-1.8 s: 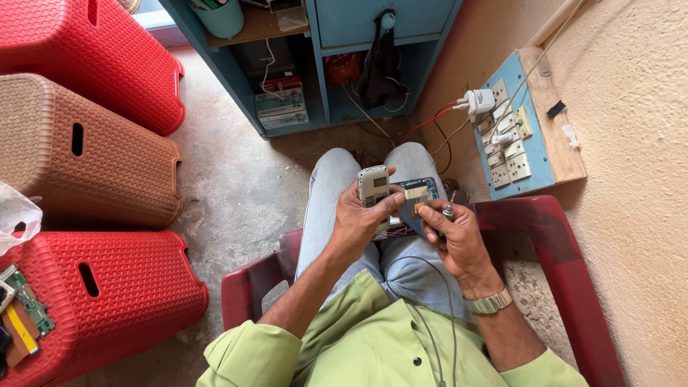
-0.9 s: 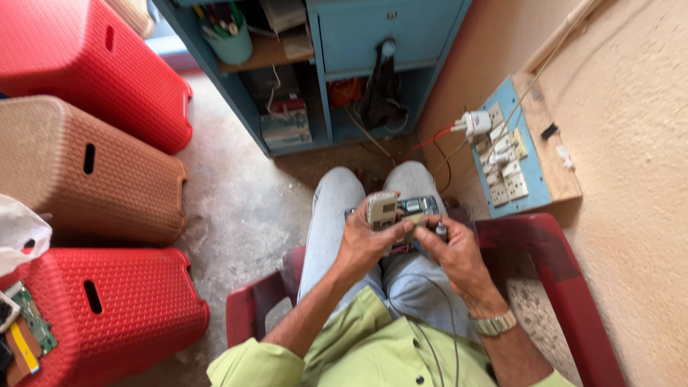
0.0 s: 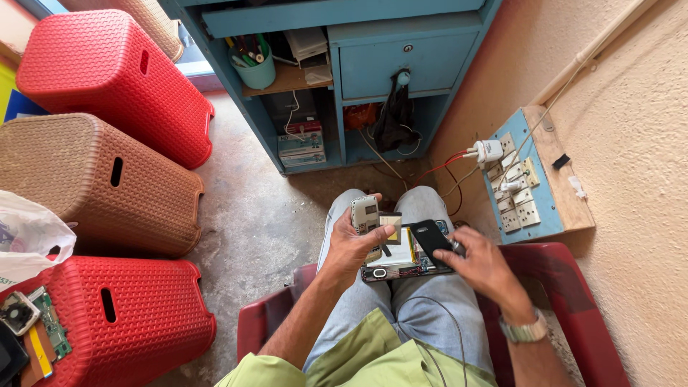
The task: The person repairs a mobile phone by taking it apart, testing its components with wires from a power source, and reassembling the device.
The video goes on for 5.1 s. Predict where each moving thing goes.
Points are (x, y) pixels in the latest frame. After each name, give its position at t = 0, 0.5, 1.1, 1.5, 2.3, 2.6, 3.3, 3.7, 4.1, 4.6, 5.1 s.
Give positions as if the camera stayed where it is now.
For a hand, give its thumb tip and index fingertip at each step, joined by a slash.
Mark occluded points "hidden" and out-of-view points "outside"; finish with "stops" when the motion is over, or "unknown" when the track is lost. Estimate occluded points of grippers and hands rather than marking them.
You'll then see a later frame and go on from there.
white keypad phone with open back: (367, 225) (355, 222) (352, 221) (307, 201) (302, 210) (305, 212) (306, 213) (305, 212) (304, 211) (300, 206) (306, 206)
phone battery with yellow sticker: (390, 229) (379, 219) (375, 219) (327, 192) (321, 200) (324, 202) (325, 202) (326, 200) (328, 197) (325, 189) (355, 74)
black phone back cover: (435, 243) (415, 243) (420, 256) (441, 161) outside outside outside outside stops
opened tablet with exposed circuit board: (406, 252) (410, 258) (417, 272) (419, 175) outside outside outside stops
small silver screwdriver: (457, 247) (426, 224) (432, 241) hidden hidden hidden outside outside outside (343, 151) (382, 71)
left hand: (392, 229)/(380, 199) (379, 221)/(369, 199) (377, 218)/(365, 198) (327, 193)/(316, 176) (319, 195)/(314, 186) (320, 199)/(316, 191) (322, 199)/(316, 192) (322, 198)/(318, 191) (320, 197)/(315, 188) (318, 192)/(310, 183) (289, 189)/(303, 175)
right hand: (437, 255)/(446, 246) (428, 252)/(427, 225) (427, 270)/(421, 254) (445, 178)/(434, 173) outside outside outside outside outside (329, 162)/(330, 157) (363, 80)/(363, 87)

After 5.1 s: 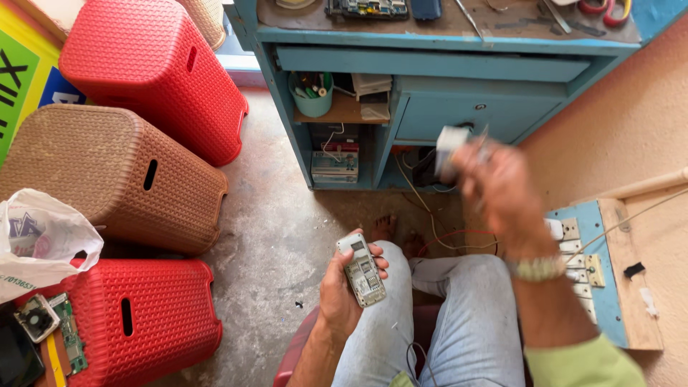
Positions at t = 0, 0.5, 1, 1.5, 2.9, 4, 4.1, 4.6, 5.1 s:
white keypad phone with open back: (361, 270) (365, 271) (362, 271) (361, 276) (363, 277) (388, 255) stops
phone battery with yellow sticker: (451, 151) outside outside outside stops
small silver screwdriver: (483, 152) outside outside outside (483, 8) stops
left hand: (347, 249)/(361, 231) (355, 244)/(369, 231) (352, 245)/(369, 231) (345, 243)/(374, 236) (352, 243)/(375, 241) (396, 227)/(404, 221) stops
right hand: (457, 156)/(453, 160) outside outside (492, 4)/outside (513, 152)/(512, 147) outside outside outside outside

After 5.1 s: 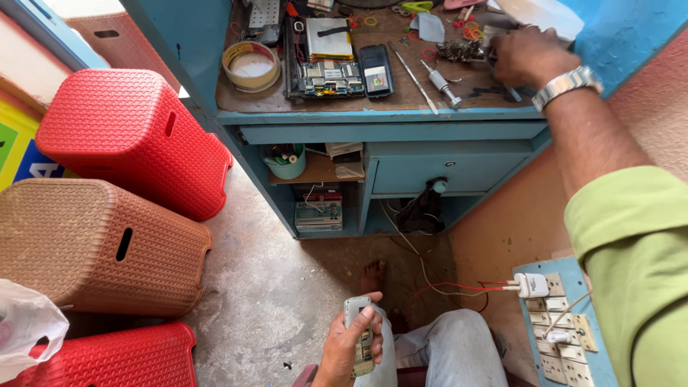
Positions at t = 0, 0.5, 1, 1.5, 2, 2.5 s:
small metallic phone component: (493, 41) (522, 29) (563, 129) (587, 188) (617, 264) (657, 363)
left hand: (368, 306)/(378, 295) (370, 305)/(377, 295) (374, 305)/(379, 293) (378, 312)/(384, 300) (381, 319)/(385, 306) (372, 305)/(371, 305)
right hand: (507, 60)/(495, 49) (540, 22)/(532, 5) (562, 142)/(556, 123) outside outside (668, 348)/(657, 318)

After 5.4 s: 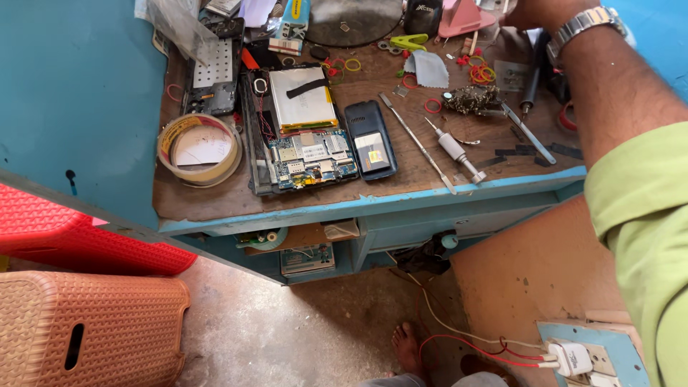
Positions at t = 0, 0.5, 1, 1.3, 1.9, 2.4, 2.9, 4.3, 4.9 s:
white keypad phone with open back: hidden hidden outside outside (366, 300) (386, 139) (411, 179) stops
small metallic phone component: (498, 5) (561, 32) (686, 85) outside outside outside outside outside outside
short stiff white USB cable: hidden hidden outside outside outside outside outside (511, 342) (514, 336)
right hand: (500, 20)/(518, 2) (512, 14)/(528, 7) (643, 20)/(667, 19) outside outside outside outside (517, 365)/(507, 358) (523, 360)/(514, 354)

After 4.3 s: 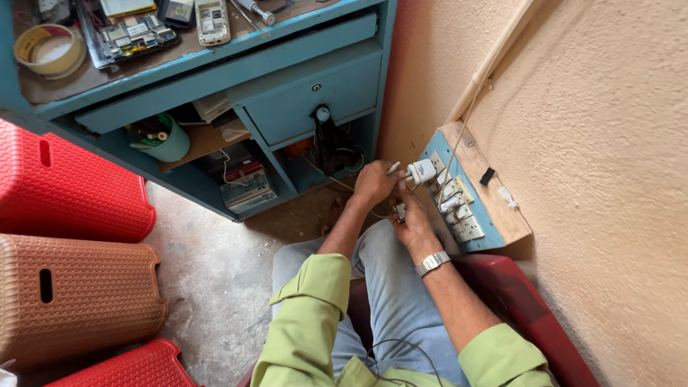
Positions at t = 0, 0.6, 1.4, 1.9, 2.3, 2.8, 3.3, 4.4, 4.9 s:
small metallic phone component: (400, 212) (401, 205) (388, 163) (378, 133) (375, 166) (370, 209) (365, 252) (398, 206) (396, 201)
short stiff white USB cable: (393, 169) (396, 165) (399, 159) (242, 208) (293, 321) (271, 342) (333, 272) (355, 218) (356, 216)
red cable with white plug: hidden hidden (387, 200) (353, 180) (302, 138) (311, 106) stops
left hand: (402, 172)/(396, 174) (404, 171)/(402, 172) (404, 171)/(397, 168) (280, 181)/(279, 172) (299, 315)/(298, 300) (304, 321)/(302, 301) (329, 288)/(315, 245) (376, 199)/(376, 201) (377, 191)/(374, 196)
right hand: (403, 185)/(398, 185) (404, 178)/(401, 179) (381, 199)/(373, 200) (361, 130)/(361, 128) (296, 123)/(296, 122) (312, 199)/(317, 195) (352, 251)/(344, 249) (397, 183)/(397, 182) (396, 178)/(395, 181)

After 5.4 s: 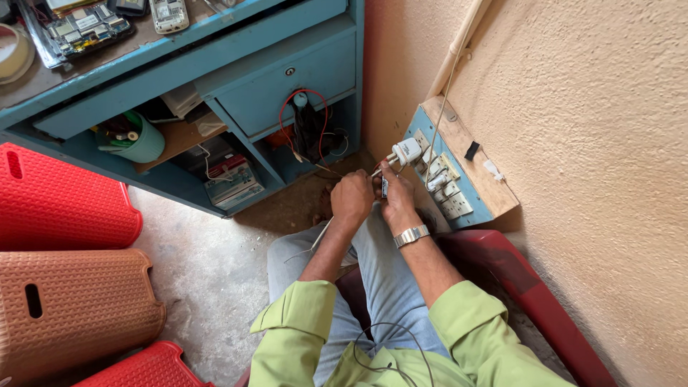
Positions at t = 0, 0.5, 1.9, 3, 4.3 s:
small metallic phone component: (384, 187) (383, 186) (386, 187) (398, 229) (294, 266)
short stiff white USB cable: (340, 211) (341, 201) (334, 198) (341, 196) (341, 196)
left hand: (369, 176)/(364, 182) (371, 176)/(365, 179) (371, 170)/(365, 177) (406, 166)/(408, 152) (278, 261)/(298, 255)
right hand: (383, 164)/(381, 167) (384, 164)/(380, 169) (385, 162)/(382, 168) (386, 219)/(388, 217) (343, 240)/(337, 210)

